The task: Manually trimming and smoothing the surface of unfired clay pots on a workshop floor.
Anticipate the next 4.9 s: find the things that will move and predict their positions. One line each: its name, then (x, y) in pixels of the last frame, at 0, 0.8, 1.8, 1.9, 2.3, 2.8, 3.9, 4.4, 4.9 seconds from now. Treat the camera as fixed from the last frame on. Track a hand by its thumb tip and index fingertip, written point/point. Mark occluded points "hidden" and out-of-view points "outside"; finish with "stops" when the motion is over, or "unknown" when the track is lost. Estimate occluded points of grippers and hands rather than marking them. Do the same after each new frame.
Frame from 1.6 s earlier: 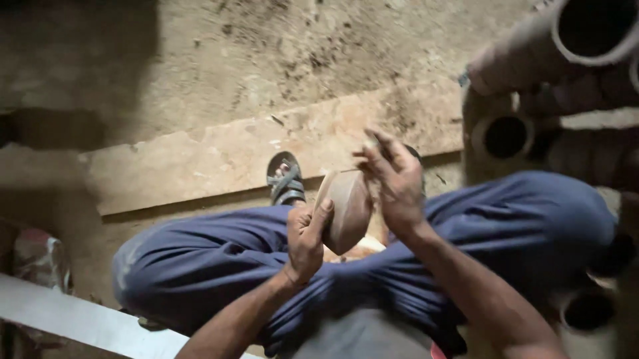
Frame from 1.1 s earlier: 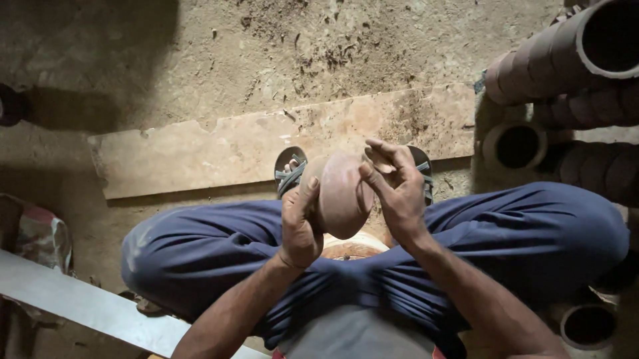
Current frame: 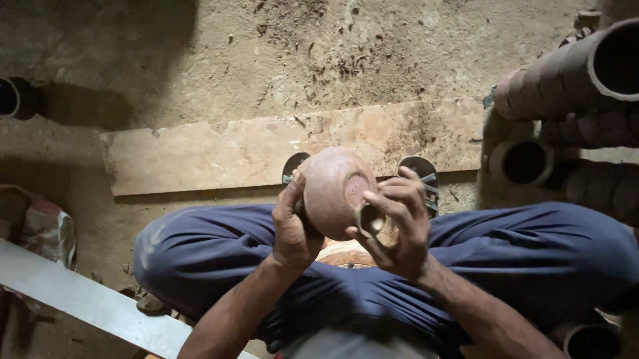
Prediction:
rounded reddish clay pot: (337, 192) (342, 208) (314, 170) (313, 164) (330, 181) (334, 190) (339, 197) stops
ring-shaped scraping tool: (372, 219) (387, 210) (357, 186) (357, 184) (396, 148) (379, 153) (374, 221) (366, 227) (366, 224)
left hand: (294, 174)/(322, 164) (295, 190)/(321, 176) (294, 186)/(302, 180) (301, 181)/(310, 184) (263, 168)/(307, 150) (313, 213)/(308, 189) (294, 179)/(322, 166) (295, 184)/(326, 168) (297, 195)/(319, 176)
right hand: (349, 227)/(370, 193) (366, 225)/(388, 181) (342, 197)/(361, 174) (348, 198)/(362, 173) (414, 147)/(389, 143) (382, 156)/(366, 155) (358, 239)/(368, 197) stops

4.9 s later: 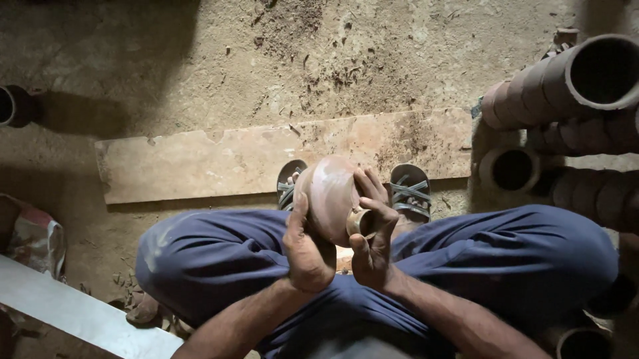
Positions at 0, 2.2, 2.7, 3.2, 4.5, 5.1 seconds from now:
rounded reddish clay pot: (332, 199) (422, 308) (453, 256) (464, 284) hidden hidden
small brown clay pot: (510, 170) (510, 170) (510, 170) (510, 170) (487, 181) (364, 130)
ring-shaped scraping tool: (362, 223) (491, 334) hidden hidden hidden hidden
left hand: (296, 197)/(318, 180) (354, 324)/(383, 329) (499, 297)/(552, 270) unknown
right hand: (354, 237)/(362, 200) (477, 355)/(462, 309) (453, 270)/(460, 280) (470, 294)/(481, 300) (500, 203)/(513, 191) (369, 158)/(362, 145)

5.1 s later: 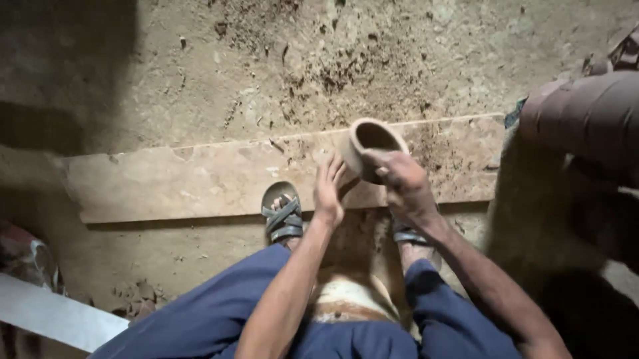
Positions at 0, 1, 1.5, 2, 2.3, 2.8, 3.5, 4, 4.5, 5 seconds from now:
small brown clay pot: (373, 151) (451, 149) (381, 160) (377, 154) (375, 159) (373, 159) (370, 157) (377, 154) (370, 153) (364, 149)
ring-shaped scraping tool: hidden (480, 182) (440, 160) (404, 140) (375, 141) (407, 173) (388, 143) (394, 137) (407, 183) (403, 164)
left hand: (327, 162)/(342, 151) (371, 147)/(379, 143) (364, 158)/(355, 141) (351, 153)/(350, 130) (347, 153)/(357, 133) (347, 171)/(341, 147) (348, 160)/(356, 134) (349, 163)/(355, 137) (349, 163)/(354, 137) (344, 178)/(341, 144)
right hand: (382, 168)/(371, 151) (464, 175)/(477, 151) (394, 192)/(388, 179) (386, 154)/(392, 116) (374, 156)/(371, 135) (395, 180)/(412, 157) (377, 160)/(378, 137) (379, 156)/(389, 129) (394, 187)/(412, 164) (396, 169)/(405, 148)

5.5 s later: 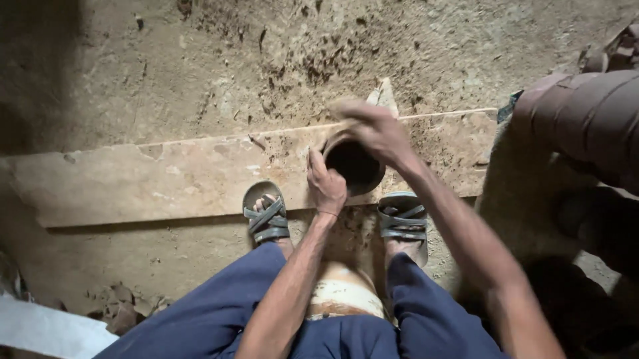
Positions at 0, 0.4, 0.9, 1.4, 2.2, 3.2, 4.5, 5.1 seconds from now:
ring-shaped scraping tool: hidden hidden hidden hidden hidden (390, 162) (391, 170) (362, 131)
left hand: (327, 173)/(315, 142) (328, 172)/(327, 137) (322, 173)/(314, 146) (327, 168)/(313, 145) (327, 168)/(324, 138) (334, 146)/(340, 127) (328, 161)/(319, 142) (335, 144)/(344, 120)
right hand: (349, 131)/(339, 123) (378, 148)/(376, 131) (375, 130)/(374, 112) (340, 140)/(325, 134) (348, 141)/(342, 130) (371, 163)/(382, 140) (377, 176)/(396, 153) (353, 148)/(356, 120)

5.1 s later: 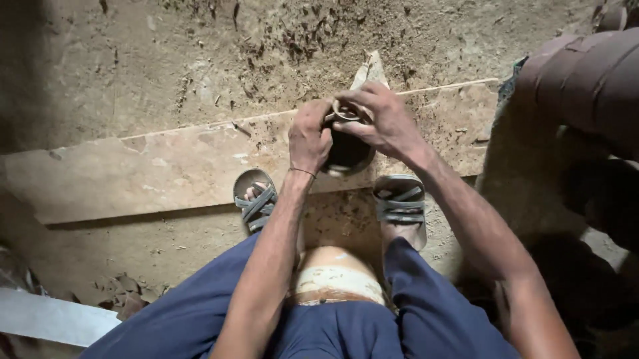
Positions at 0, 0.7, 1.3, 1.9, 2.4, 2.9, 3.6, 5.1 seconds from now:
small brown clay pot: (346, 143) (348, 133) (343, 124) (354, 152) outside (345, 346) outside (366, 353)
ring-shaped scraping tool: (348, 110) (373, 108) (382, 184) (451, 272) outside outside outside hidden
left hand: (322, 125)/(330, 99) (325, 129)/(316, 109) (317, 127)/(303, 98) (361, 149)/(365, 145) outside/(344, 328) (332, 343)/(351, 330) (336, 344)/(358, 345) outside
right hand: (340, 128)/(341, 98) (353, 120)/(361, 86) (377, 177)/(379, 159) (547, 259)/(542, 230) outside outside outside (395, 288)/(372, 292)

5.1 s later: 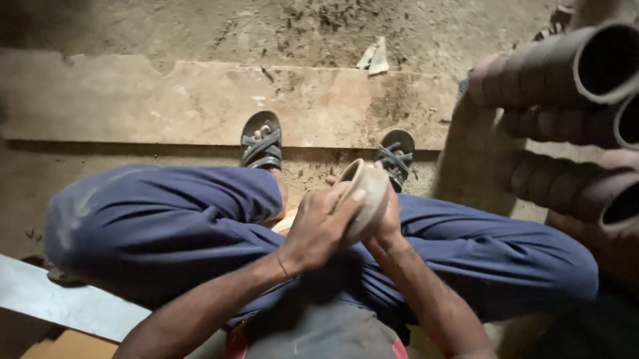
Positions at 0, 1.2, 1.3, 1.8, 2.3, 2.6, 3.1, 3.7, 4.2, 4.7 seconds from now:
small brown clay pot: (363, 202) (353, 215) (356, 216) (345, 220) (340, 225) (341, 226) (343, 225) (350, 226) (344, 226) (365, 201)
ring-shaped scraping tool: hidden (376, 220) (400, 234) (367, 235) (360, 230) (359, 229) (361, 243) (373, 256) (371, 268) hidden
left hand: (365, 198)/(361, 206) (351, 214)/(359, 185) (348, 200)/(356, 189) (354, 199)/(355, 204) (357, 206)/(358, 203) (357, 195)/(358, 207) (352, 181)/(361, 208) (355, 184)/(359, 205) (348, 187)/(354, 201) (360, 195)/(370, 210)
right hand: (385, 170)/(366, 172) (354, 228)/(366, 198) (365, 234)/(376, 205) (348, 252)/(351, 210) (342, 245)/(354, 204) (343, 247)/(353, 204) (343, 251)/(354, 217) (364, 286)/(366, 234) (345, 271)/(349, 233) (344, 194)/(339, 178)

